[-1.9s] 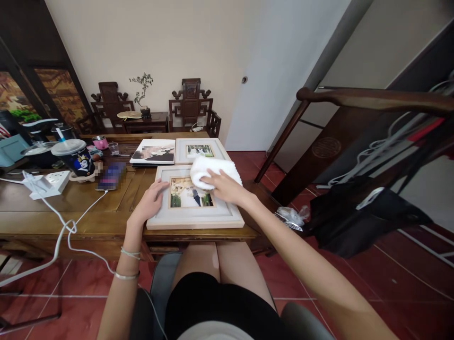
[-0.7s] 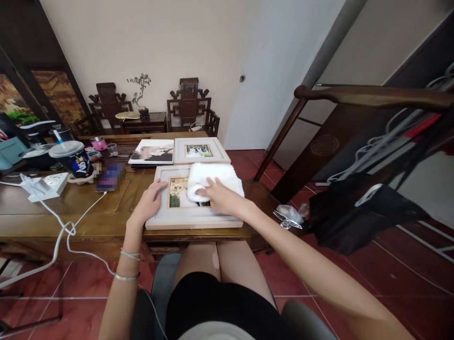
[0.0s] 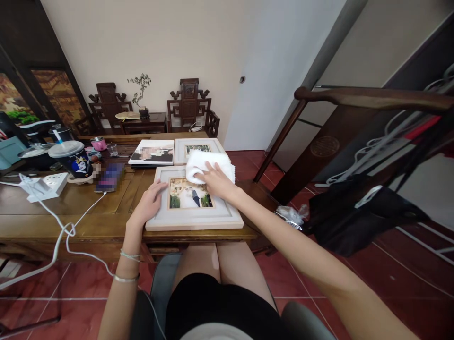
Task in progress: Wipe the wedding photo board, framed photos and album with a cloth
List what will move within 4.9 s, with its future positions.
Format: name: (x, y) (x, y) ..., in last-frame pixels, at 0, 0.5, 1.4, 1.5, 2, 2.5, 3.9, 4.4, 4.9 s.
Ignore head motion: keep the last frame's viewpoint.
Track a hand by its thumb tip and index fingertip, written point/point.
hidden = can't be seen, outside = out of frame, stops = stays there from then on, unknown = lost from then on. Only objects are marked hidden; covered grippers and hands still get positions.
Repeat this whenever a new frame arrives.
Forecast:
white fluffy cloth: (210, 167) (210, 209) (206, 209) (203, 210) (201, 180) (197, 201) (186, 198) (187, 154) (209, 164)
left hand: (160, 195)/(169, 185) (160, 195)/(169, 185) (160, 195)/(170, 186) (160, 195)/(170, 186) (160, 196)/(170, 186) (160, 195)/(169, 186) (161, 185)/(165, 175) (164, 194)/(172, 187) (158, 199)/(173, 191)
right hand: (211, 183)/(193, 177) (220, 227)/(194, 228) (216, 226)/(191, 230) (214, 226)/(188, 230) (202, 194)/(185, 191) (206, 217)/(181, 218) (185, 213)/(170, 218) (187, 170)/(173, 167) (205, 174)/(196, 177)

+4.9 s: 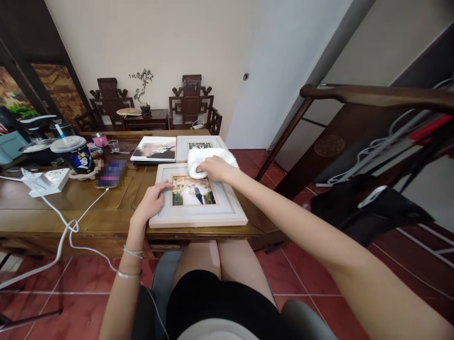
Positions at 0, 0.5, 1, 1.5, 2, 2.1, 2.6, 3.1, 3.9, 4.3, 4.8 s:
white fluffy cloth: (211, 161) (238, 202) (219, 168) (213, 201) (205, 176) (207, 188) (185, 176) (230, 193) (231, 205) (210, 208) (221, 163)
left hand: (160, 195)/(175, 188) (160, 194)/(174, 187) (160, 194)/(174, 186) (160, 194)/(174, 185) (163, 193)/(170, 182) (164, 192)/(169, 182) (164, 181)/(167, 171) (168, 191)/(172, 183) (162, 193)/(172, 182) (163, 192)/(173, 183) (162, 195)/(176, 187)
right hand: (208, 171)/(198, 174) (257, 217)/(229, 224) (217, 182)/(203, 176) (227, 221)/(198, 217) (207, 191)/(187, 186) (213, 204)/(186, 203) (177, 196)/(159, 188) (241, 209)/(218, 213) (244, 232)/(209, 228) (213, 235)/(186, 227) (222, 174)/(208, 167)

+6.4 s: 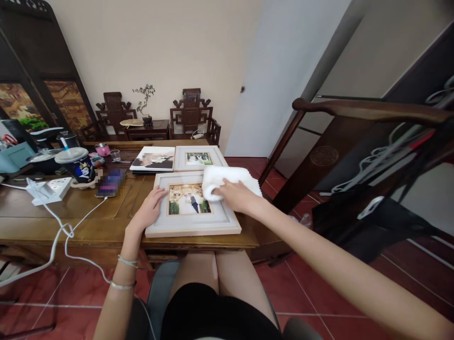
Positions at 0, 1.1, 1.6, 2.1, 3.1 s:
white fluffy cloth: (230, 183) (228, 202) (218, 217) stops
framed wedding photo with golden backdrop: (189, 201) (178, 200) (200, 174) (220, 152) (226, 151)
left hand: (161, 199)/(169, 193) (144, 202)/(146, 201) unknown
right hand: (231, 196)/(212, 194) (252, 226)/(223, 221) (230, 196)/(211, 194) (256, 165)/(254, 160) (261, 164)/(259, 157)

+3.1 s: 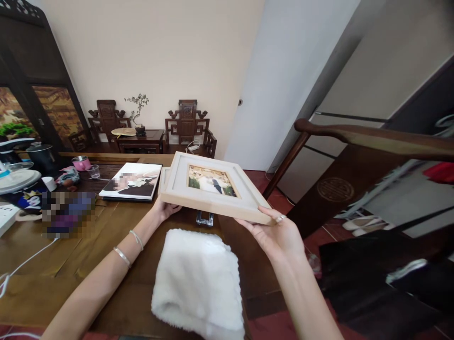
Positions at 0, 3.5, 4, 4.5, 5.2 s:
white fluffy cloth: (199, 282) (201, 292) (202, 292) (203, 286) (213, 232)
framed wedding photo with golden backdrop: (213, 183) (186, 183) stops
right hand: (257, 208)/(254, 196) (225, 278)/(232, 255) (163, 335)/(169, 318) (190, 326)/(177, 314) (253, 231)/(247, 225)

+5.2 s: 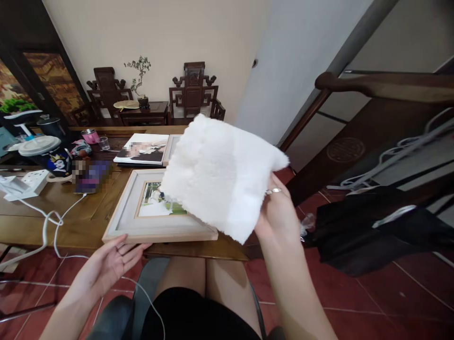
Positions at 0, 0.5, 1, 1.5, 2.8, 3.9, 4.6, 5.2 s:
white fluffy cloth: (221, 177) (171, 217) (175, 212) (171, 202) (93, 159) (123, 173) (131, 157) (133, 178)
framed wedding photo with green garden: (160, 200) (161, 206) (163, 214) stops
left hand: (128, 239)/(127, 237) (137, 226)/(123, 202) (168, 207)/(154, 182) (151, 191)/(137, 177) (113, 190)/(115, 172) (125, 201)/(135, 197) (126, 186)/(132, 186) (137, 192)/(144, 190)
right hand: (258, 170)/(253, 167) (200, 187)/(197, 186) (208, 187)/(218, 182) (190, 207)/(204, 187) (200, 216)/(191, 206) (207, 210)/(191, 203) (207, 206)/(190, 199) (207, 207)/(191, 199)

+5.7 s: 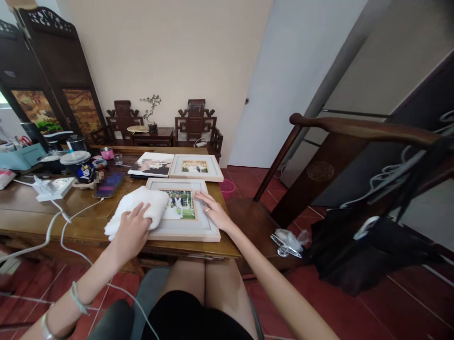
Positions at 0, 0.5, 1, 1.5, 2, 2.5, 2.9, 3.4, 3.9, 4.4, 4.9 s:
white fluffy cloth: (138, 211) (147, 187) (147, 183) (147, 184) (140, 214) (153, 186) (148, 227) (148, 195) (153, 218) (154, 188) (164, 214)
left hand: (142, 226)/(147, 229) (152, 198)/(154, 198) (143, 200)/(151, 192) (155, 194)/(160, 194) (157, 227)/(156, 232) (168, 198)/(166, 197) (166, 249)/(167, 252) (167, 200)/(168, 198) (173, 233)/(172, 235) (169, 200)/(167, 200) (181, 232)/(181, 229)

